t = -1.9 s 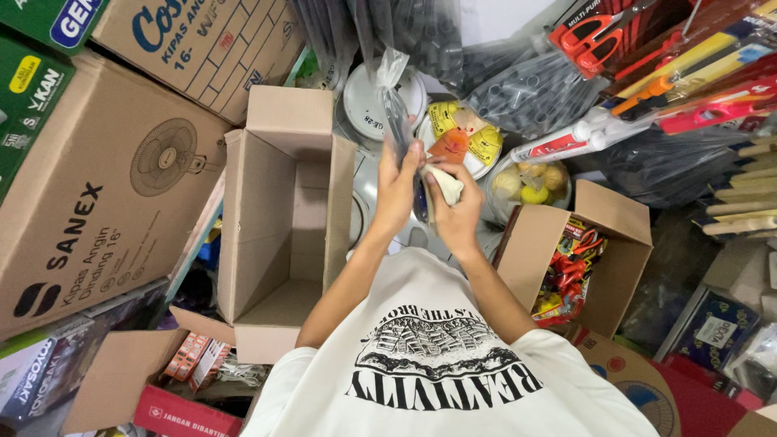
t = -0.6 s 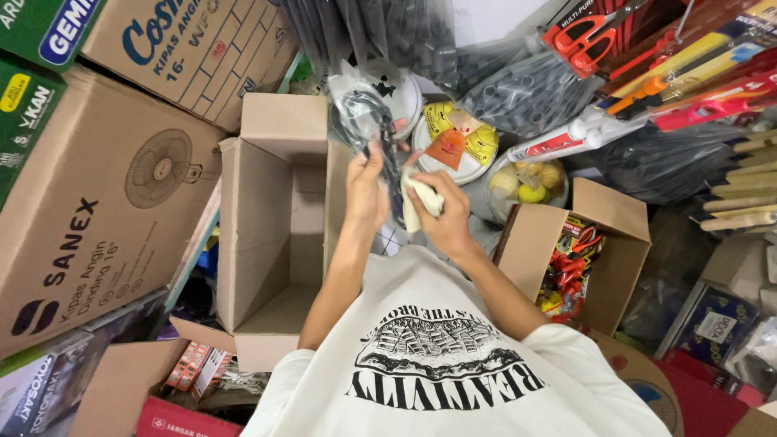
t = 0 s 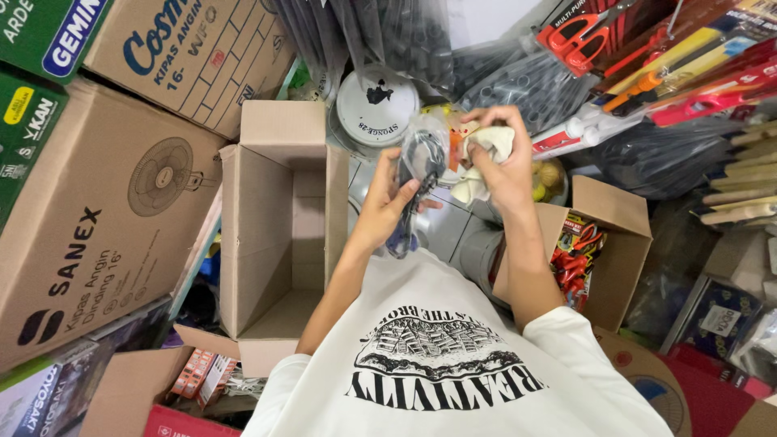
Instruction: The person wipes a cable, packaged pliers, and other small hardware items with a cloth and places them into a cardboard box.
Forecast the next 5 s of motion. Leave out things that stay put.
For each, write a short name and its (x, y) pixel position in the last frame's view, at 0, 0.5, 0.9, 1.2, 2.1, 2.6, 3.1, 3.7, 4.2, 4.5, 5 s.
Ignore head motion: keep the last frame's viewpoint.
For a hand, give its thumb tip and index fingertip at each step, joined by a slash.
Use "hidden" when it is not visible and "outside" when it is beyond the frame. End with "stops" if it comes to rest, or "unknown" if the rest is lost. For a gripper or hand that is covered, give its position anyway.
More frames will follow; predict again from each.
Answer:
black cable in clear plastic bag: (415, 182) (436, 169) (444, 163) (437, 191) (459, 174) (494, 138) outside outside outside outside outside
cream wiping cloth: (486, 153) (486, 160) (502, 152) (508, 149) (514, 158) (565, 109) outside hidden hidden hidden outside
left hand: (418, 181)/(411, 154) (431, 186)/(420, 140) (440, 152)/(435, 150) (443, 151)/(440, 151) (469, 145)/(473, 139) (508, 98)/(507, 100) outside unknown
right hand: (469, 145)/(483, 126) (457, 152)/(459, 149) (465, 146)/(478, 145) (480, 141)/(487, 141) (488, 149)/(485, 147) (530, 98)/(524, 95) outside unknown

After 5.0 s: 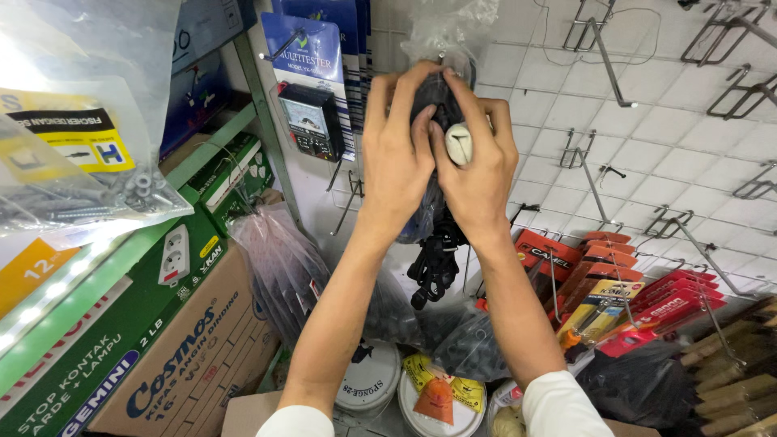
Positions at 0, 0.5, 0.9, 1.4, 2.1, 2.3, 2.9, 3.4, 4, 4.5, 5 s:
black cable in clear plastic bag: (435, 121) (435, 119) (432, 124) (426, 128) (417, 168) (417, 168) hidden hidden hidden hidden hidden
cream wiping cloth: (459, 143) (456, 132) (438, 174) (436, 171) (421, 320) (413, 407) outside outside outside outside outside
empty open cardboard box: (250, 418) (250, 418) (250, 418) (250, 418) (250, 418) (250, 418) (250, 418) (250, 418) outside outside outside
left hand: (424, 110)/(432, 67) (422, 107)/(429, 53) (409, 188)/(423, 100) (411, 183)/(420, 105) (396, 317)/(386, 283) (397, 414)/(386, 383) outside outside outside outside outside
right hand: (434, 125)/(451, 74) (434, 121)/(453, 64) (410, 201)/(459, 96) (413, 192)/(461, 98) (404, 323)/(397, 299) (407, 407)/(398, 373) outside outside outside outside outside

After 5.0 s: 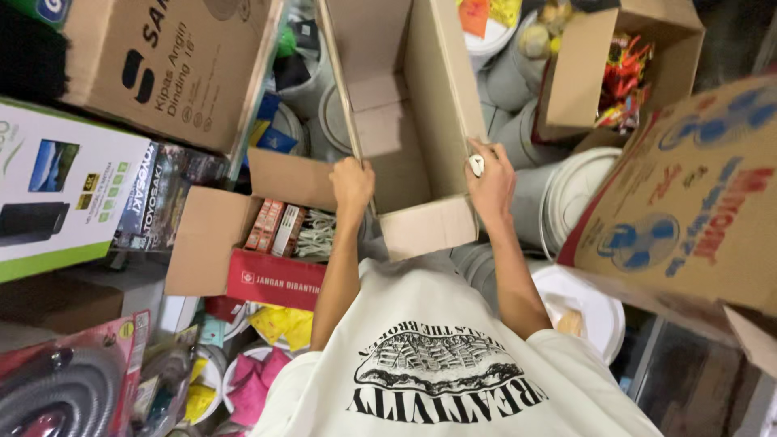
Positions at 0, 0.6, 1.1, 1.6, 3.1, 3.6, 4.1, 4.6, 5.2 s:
cream wiping cloth: (476, 165) (439, 263) (486, 341) (540, 416) outside outside outside outside outside
empty open cardboard box: (398, 107) (437, 135) (462, 187) (498, 219) (576, 416) outside outside outside outside
left hand: (366, 162)/(359, 170) (408, 196)/(397, 204) (441, 205)/(446, 175) (488, 231)/(473, 240) outside outside outside outside outside
right hand: (467, 162)/(472, 139) (413, 262)/(440, 251) (458, 321)/(482, 325) (526, 378)/(562, 392) outside outside outside outside outside

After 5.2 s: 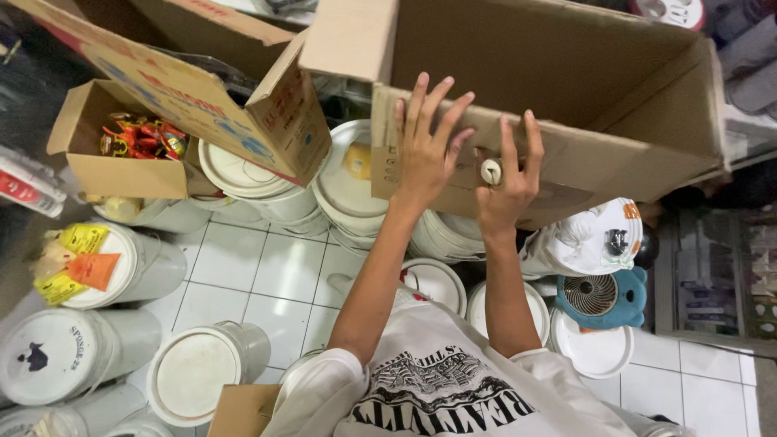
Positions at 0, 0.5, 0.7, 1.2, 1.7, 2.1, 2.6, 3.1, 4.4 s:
cream wiping cloth: (490, 171) (435, 184) (405, 197) (264, 227) (158, 257) (138, 261) (26, 216) (91, 156) (71, 93)
empty open cardboard box: (534, 97) (398, 123) stops
left hand: (470, 132)/(469, 102) (411, 166)/(414, 137) (375, 183)/(373, 155) (240, 257)/(214, 242) (149, 269)/(140, 269) (95, 277)/(102, 275) outside (2, 169)/outside (53, 114)/(30, 88)
right hand: (479, 152)/(501, 123) (422, 164)/(432, 136) (392, 182)/(392, 160) (239, 229)/(234, 217) (136, 241)/(135, 248) (133, 250)/(138, 247) (31, 222)/(22, 213) (83, 153)/(83, 139) (66, 95)/(63, 88)

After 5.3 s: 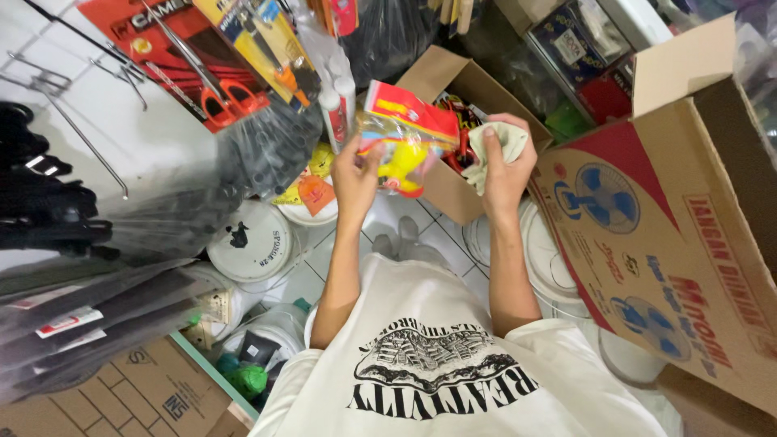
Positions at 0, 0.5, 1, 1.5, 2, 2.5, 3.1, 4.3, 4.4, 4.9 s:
cream wiping cloth: (495, 148) (423, 157) (417, 164) (398, 215) (385, 248) (376, 247) (392, 273) (371, 281) (364, 301) (380, 309)
red and yellow Panda hardware packet: (406, 137) (383, 147) (377, 178) (347, 227) (322, 258) (351, 279) (350, 293) (344, 291) stops
left hand: (383, 145)/(376, 137) (380, 172)/(390, 158) (382, 203)/(377, 183) (351, 257)/(345, 236) (327, 291)/(320, 270) (337, 304)/(339, 289) (323, 307)/(331, 304) (334, 312)/(343, 279) (334, 308)/(344, 277) (335, 312)/(348, 282)
right hand: (489, 132)/(496, 123) (416, 146)/(428, 132) (400, 169)/(414, 153) (380, 211)/(390, 196) (366, 247)/(370, 230) (354, 246)/(360, 233) (379, 282)/(371, 257) (351, 287)/(356, 273) (355, 305)/(354, 290) (363, 301)/(366, 290)

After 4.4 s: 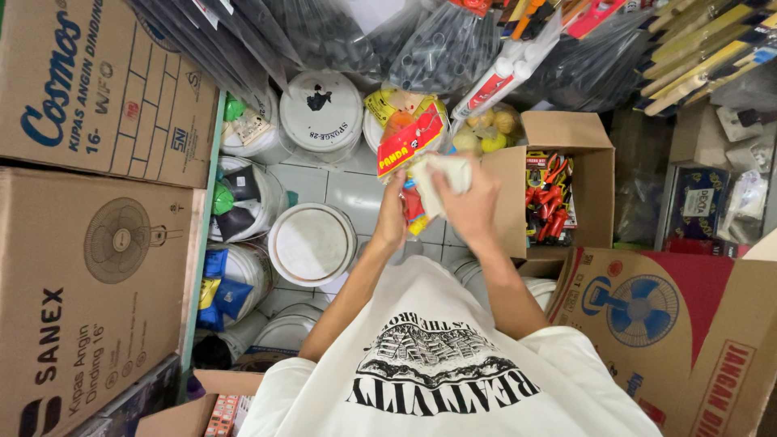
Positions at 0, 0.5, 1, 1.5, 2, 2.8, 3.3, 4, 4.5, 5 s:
cream wiping cloth: (441, 177) (434, 201) (475, 170) (476, 200) (439, 189) (426, 190) (459, 155) (387, 220) (456, 170) (434, 195)
red and yellow Panda hardware packet: (414, 165) (407, 168) (419, 194) (407, 187) (393, 171) (349, 176) (366, 186) (397, 241) (378, 222) (391, 235)
left hand: (397, 172)/(419, 164) (389, 179)/(413, 173) (387, 181)/(415, 178) (376, 174)/(408, 174) (361, 173)/(392, 160) (321, 184)/(341, 163) (361, 192)/(365, 177) (403, 231)/(404, 215) (359, 224)/(370, 202) (377, 229)/(388, 209)
right hand: (432, 173)/(442, 163) (430, 183)/(440, 178) (459, 163)/(462, 163) (463, 192)/(472, 186) (431, 178)/(448, 167) (430, 175)/(435, 168) (467, 137)/(476, 131) (396, 211)/(385, 203) (460, 153)/(463, 139) (422, 186)/(426, 172)

